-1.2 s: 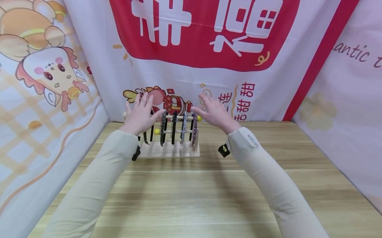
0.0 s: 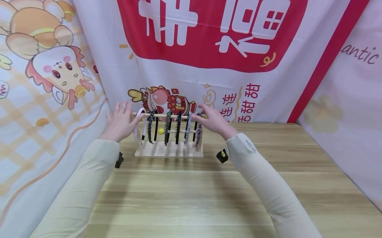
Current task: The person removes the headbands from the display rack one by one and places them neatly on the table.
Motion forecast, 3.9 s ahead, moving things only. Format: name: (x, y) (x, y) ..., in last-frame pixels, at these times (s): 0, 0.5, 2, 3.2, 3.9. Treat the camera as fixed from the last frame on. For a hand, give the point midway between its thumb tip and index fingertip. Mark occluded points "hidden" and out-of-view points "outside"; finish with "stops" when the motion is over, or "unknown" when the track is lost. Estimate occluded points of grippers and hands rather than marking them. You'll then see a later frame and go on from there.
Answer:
brown beaded toothed headband: (198, 132) (198, 132) (201, 129) (209, 114) (219, 111)
right hand: (192, 110) (191, 113) (194, 114) (203, 101) (217, 98)

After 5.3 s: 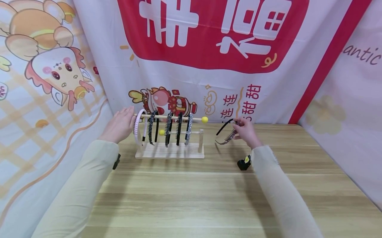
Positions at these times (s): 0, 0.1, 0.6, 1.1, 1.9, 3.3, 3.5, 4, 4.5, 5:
brown beaded toothed headband: (227, 132) (228, 133) (228, 135) (225, 140) (221, 143) stops
right hand: (230, 122) (230, 124) (231, 130) (228, 142) (222, 149) (223, 131) (223, 125) (221, 111) (213, 102) (201, 102)

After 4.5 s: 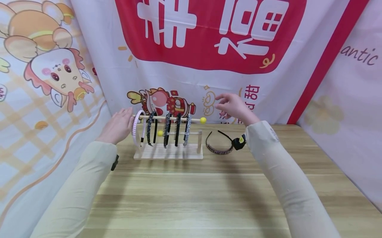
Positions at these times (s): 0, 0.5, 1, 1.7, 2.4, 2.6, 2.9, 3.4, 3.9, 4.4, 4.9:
silver beaded toothed headband: (187, 130) (187, 130) (187, 130) (187, 131) (189, 130) (190, 130) (192, 126) (195, 123) (199, 119) (210, 114) (224, 110)
right hand: (211, 103) (199, 102) (189, 107) (182, 118) (181, 120) (183, 118) (185, 115) (188, 111) (194, 107) (205, 103) (221, 99)

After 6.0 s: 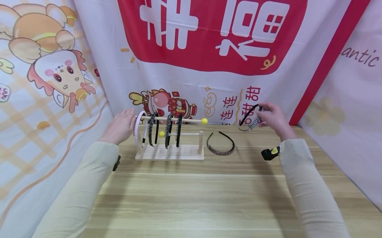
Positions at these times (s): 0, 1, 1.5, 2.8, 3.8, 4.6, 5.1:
silver beaded toothed headband: (252, 118) (255, 135) (253, 140) (252, 146) stops
right hand: (254, 108) (259, 128) (258, 138) (251, 154) (250, 142) (238, 120) (228, 108)

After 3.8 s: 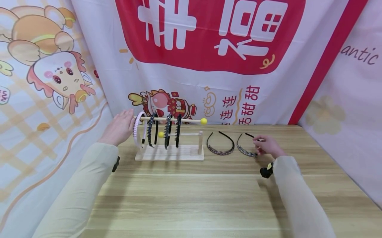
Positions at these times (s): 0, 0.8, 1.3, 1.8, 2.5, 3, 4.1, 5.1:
black toothed headband: (178, 131) (178, 131) (178, 131) (178, 131) (178, 131) (178, 131) (179, 131) (188, 122)
right hand: (250, 141) (237, 119) (227, 108) (213, 101) (195, 105) (185, 110) (171, 122) (183, 111)

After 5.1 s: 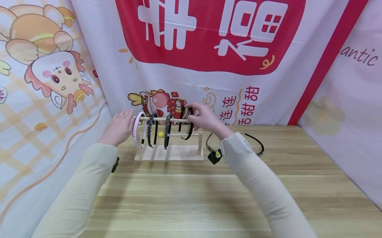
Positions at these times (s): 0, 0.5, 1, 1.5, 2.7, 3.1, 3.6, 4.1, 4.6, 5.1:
black toothed headband: (187, 123) (198, 116) (211, 112) (230, 108) (268, 119) (274, 127) (280, 137) (280, 142) (280, 147) (281, 148)
right hand: (183, 112) (195, 105) (210, 100) (230, 97) (271, 108) (278, 118) (286, 130) (286, 141) (281, 153) (279, 155)

